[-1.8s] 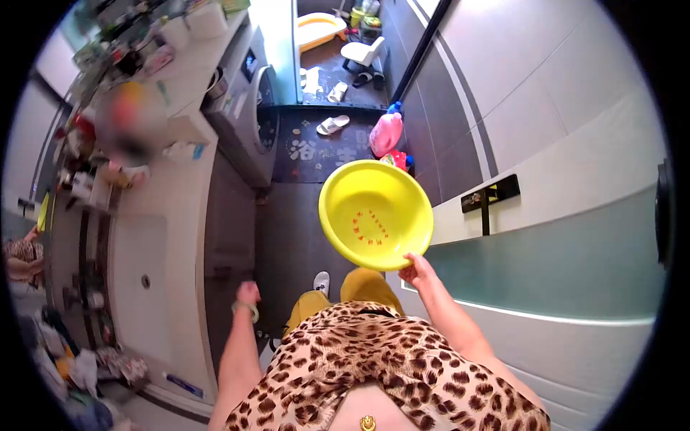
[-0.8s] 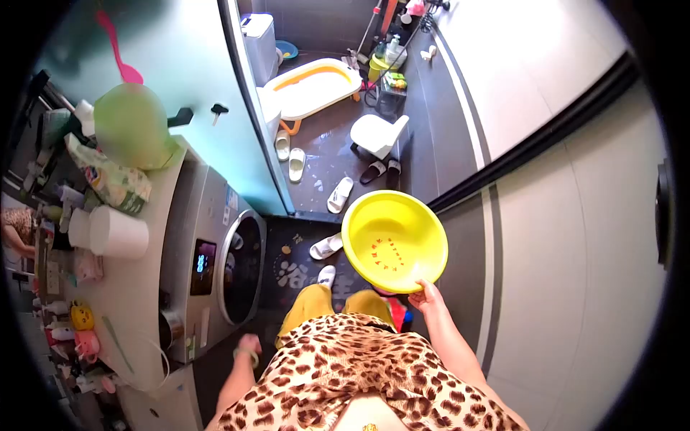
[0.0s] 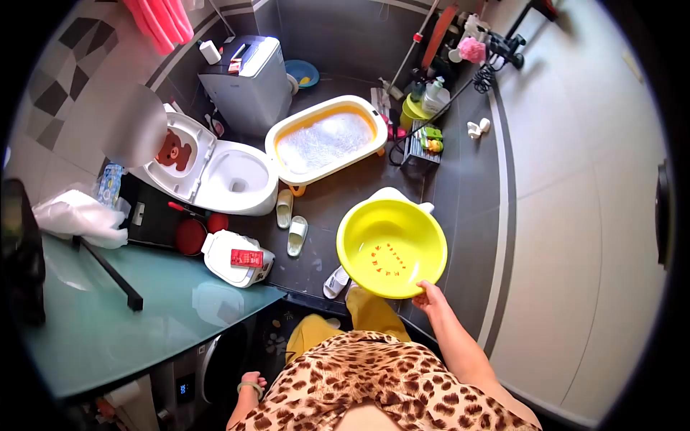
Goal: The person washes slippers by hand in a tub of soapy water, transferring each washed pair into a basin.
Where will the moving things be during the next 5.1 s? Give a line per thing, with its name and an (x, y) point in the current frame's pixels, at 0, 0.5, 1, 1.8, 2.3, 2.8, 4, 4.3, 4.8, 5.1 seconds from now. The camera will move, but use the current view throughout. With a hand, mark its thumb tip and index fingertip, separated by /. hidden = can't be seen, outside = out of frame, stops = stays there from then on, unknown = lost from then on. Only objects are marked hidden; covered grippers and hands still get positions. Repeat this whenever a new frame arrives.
yellow-green plastic basin: (391, 248) (418, 203) (441, 181) (343, 59) (354, 47) (363, 101) (336, 113) (361, 96) (338, 121) (343, 104)
left hand: (247, 343)/(249, 343) (279, 265)/(278, 262) (301, 204)/(300, 203) (365, 190)/(368, 195) (424, 139)/(423, 136) (401, 122)/(404, 123) (344, 159)/(343, 157) (339, 152)/(337, 151) (331, 164)/(329, 165) (329, 162)/(328, 163)
right hand: (409, 265)/(407, 269) (437, 210)/(436, 215) (449, 178)/(449, 184) (341, 39)/(344, 40) (351, 31)/(357, 30) (352, 85)/(355, 84) (332, 98)/(336, 95) (371, 79)/(372, 78) (354, 112)/(353, 115) (355, 85)/(357, 89)

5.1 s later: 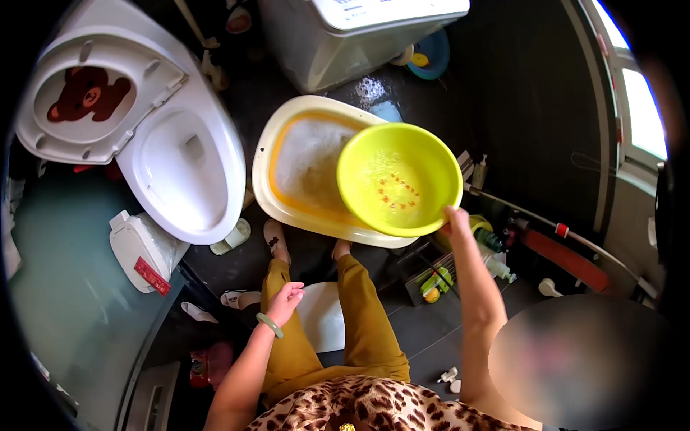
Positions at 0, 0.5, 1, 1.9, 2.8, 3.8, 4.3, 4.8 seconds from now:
yellow-green plastic basin: (400, 179) (446, 101) (449, 117) (452, 134) (231, 249) (246, 259) stops
black Adidas slipper: hidden hidden hidden hidden (270, 331) (270, 331) (271, 320) (252, 244)
black Adidas slipper: hidden hidden hidden hidden (305, 306) (289, 321) (282, 327) (249, 264)
left hand: (292, 279)/(293, 268) (282, 269)/(281, 260) (300, 215)/(301, 209) (330, 246)/(330, 243) (251, 296)/(252, 295) (308, 291)/(299, 292) (260, 314)/(256, 310) (231, 255)/(232, 240)
right hand: (435, 191)/(432, 192) (464, 53)/(468, 54) (443, 62)/(447, 60) (493, 137)/(490, 128) (240, 236)/(242, 230) (247, 258)/(245, 250) (291, 250)/(278, 243) (404, 194)/(401, 184)

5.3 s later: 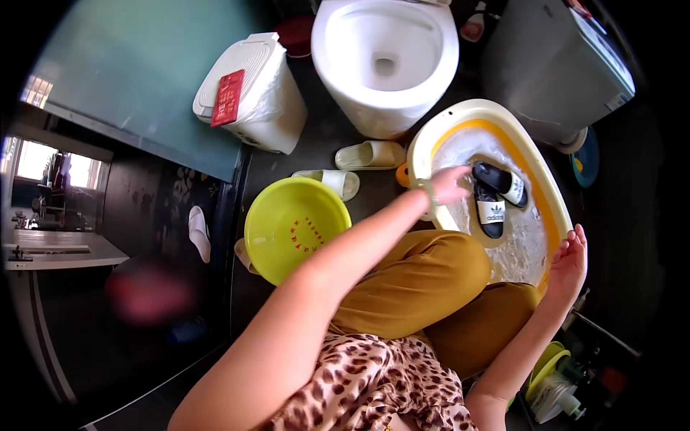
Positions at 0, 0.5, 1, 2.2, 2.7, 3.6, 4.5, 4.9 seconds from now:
white SPORT slipper: (244, 255) (244, 255) (244, 255) (244, 255) (251, 249) (189, 217) (269, 236) (468, 169)
white SPORT slipper: (199, 233) (199, 233) (199, 233) (199, 233) (199, 233) (213, 224) (289, 191) (509, 166)
pale green slipper: (329, 183) (329, 183) (363, 191) (503, 246) stops
left hand: (457, 180)/(457, 151) (327, 155)/(318, 152) (372, 159)/(362, 150) (315, 178)/(313, 168) (232, 243)/(238, 241) (187, 185)/(189, 185) (279, 201)/(277, 186) (493, 166)/(495, 153)
right hand: (569, 225)/(568, 210) (549, 194)/(546, 183) (545, 202)/(543, 193) (561, 233)/(560, 219) (508, 190)/(507, 178) (535, 197)/(532, 188) (573, 265)/(575, 254) (551, 302)/(554, 295)

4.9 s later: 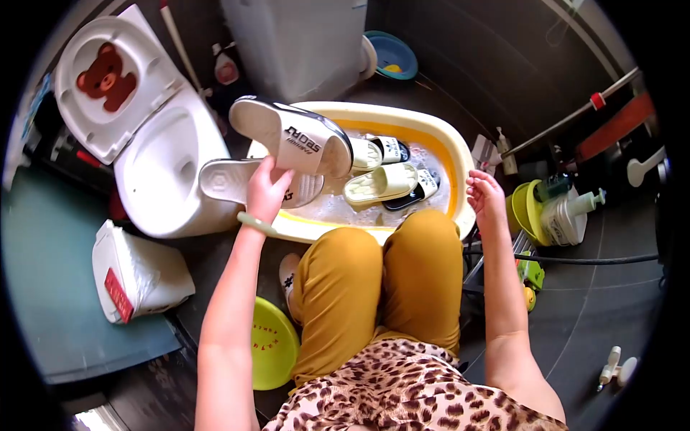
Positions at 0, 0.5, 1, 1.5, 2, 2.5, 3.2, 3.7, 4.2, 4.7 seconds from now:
white SPORT slipper: (257, 183) (312, 178) (304, 189) (301, 190) (303, 184) (319, 185) (330, 195) (310, 172) (309, 183) (312, 181)
white SPORT slipper: (293, 138) (328, 171) (326, 168) (338, 184) (329, 169) (343, 180) (331, 167) (337, 165) (315, 173) (328, 172)
left hand: (282, 153)/(275, 142) (303, 172)/(300, 143) (310, 189)/(307, 157) (305, 182)/(303, 176) (305, 183)/(291, 165) (325, 188)/(317, 181) (303, 178)/(308, 182) (286, 163)/(291, 167) (294, 169)/(302, 175) (304, 162)/(308, 168)
right hand: (468, 164)/(464, 157) (410, 168)/(410, 152) (335, 184)/(322, 160) (330, 178)/(325, 169) (340, 158)/(336, 150) (342, 176)/(333, 163) (336, 150)/(339, 147) (338, 151)/(346, 144) (314, 173)/(317, 163) (320, 168)/(320, 168)

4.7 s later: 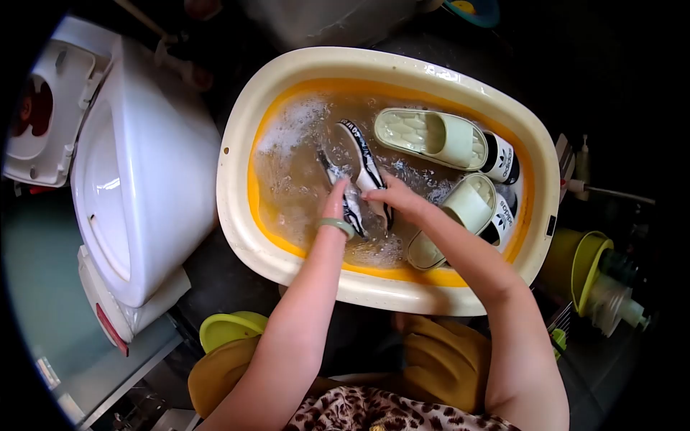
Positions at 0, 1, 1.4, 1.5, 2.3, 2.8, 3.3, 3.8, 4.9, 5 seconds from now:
white SPORT slipper: (341, 194) (334, 193) (337, 183) (341, 189) (314, 203) (328, 191) (328, 189) (310, 198) (321, 205) (321, 204)
white SPORT slipper: (367, 172) (375, 172) (375, 162) (378, 162) (403, 175) (365, 165) (373, 177) (384, 193) hidden hidden
left hand: (332, 156)/(339, 159) (314, 153)/(306, 153) (328, 179)/(319, 173) (327, 171)/(319, 166) (287, 152)/(295, 158) (319, 162)/(287, 144) (318, 161)/(305, 155) (294, 157)/(294, 161) (302, 159)/(283, 151) (300, 164)/(284, 161)
right hand: (356, 174)/(356, 163) (378, 158)/(386, 146) (376, 179)/(389, 165) (375, 176)/(386, 162) (410, 144)/(410, 130) (369, 166)/(376, 147) (373, 179)/(373, 167) (390, 159)/(391, 151) (369, 185)/(370, 187) (370, 186)/(371, 186)

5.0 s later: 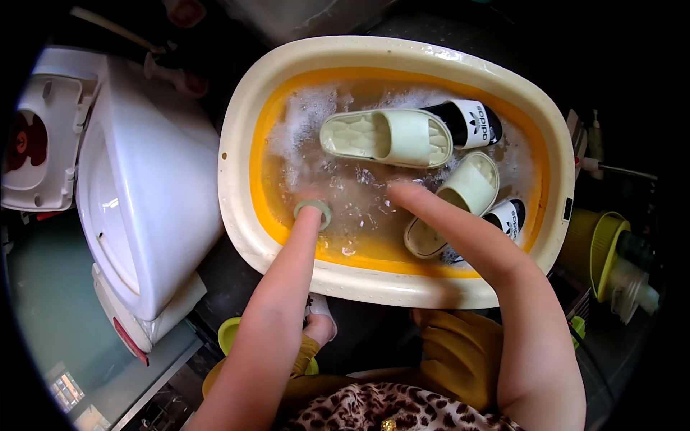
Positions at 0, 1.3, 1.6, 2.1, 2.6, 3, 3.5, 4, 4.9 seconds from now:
white SPORT slipper: (331, 198) (326, 190) (339, 206) (327, 197) (327, 228) (317, 189) (316, 192) (325, 209) (256, 81)
white SPORT slipper: hidden (368, 183) (383, 191) (364, 190) (349, 189) (367, 183) (362, 182) (373, 191) (344, 127)
left hand: (306, 160)/(290, 157) (309, 165)/(283, 144) (318, 163)/(303, 158) (332, 159)/(320, 151) (330, 143)/(336, 149) (359, 171)/(346, 174) (351, 171)/(339, 172) (348, 159)/(338, 165) (224, 91)/(262, 60)
right hand: (379, 176)/(380, 176) (375, 176)/(383, 139) (375, 170)/(371, 145) (371, 165)/(377, 147) (436, 145)/(424, 138) (445, 127)/(434, 124) (433, 126)/(420, 125) (462, 130)/(449, 121) (642, 140)/(587, 34)

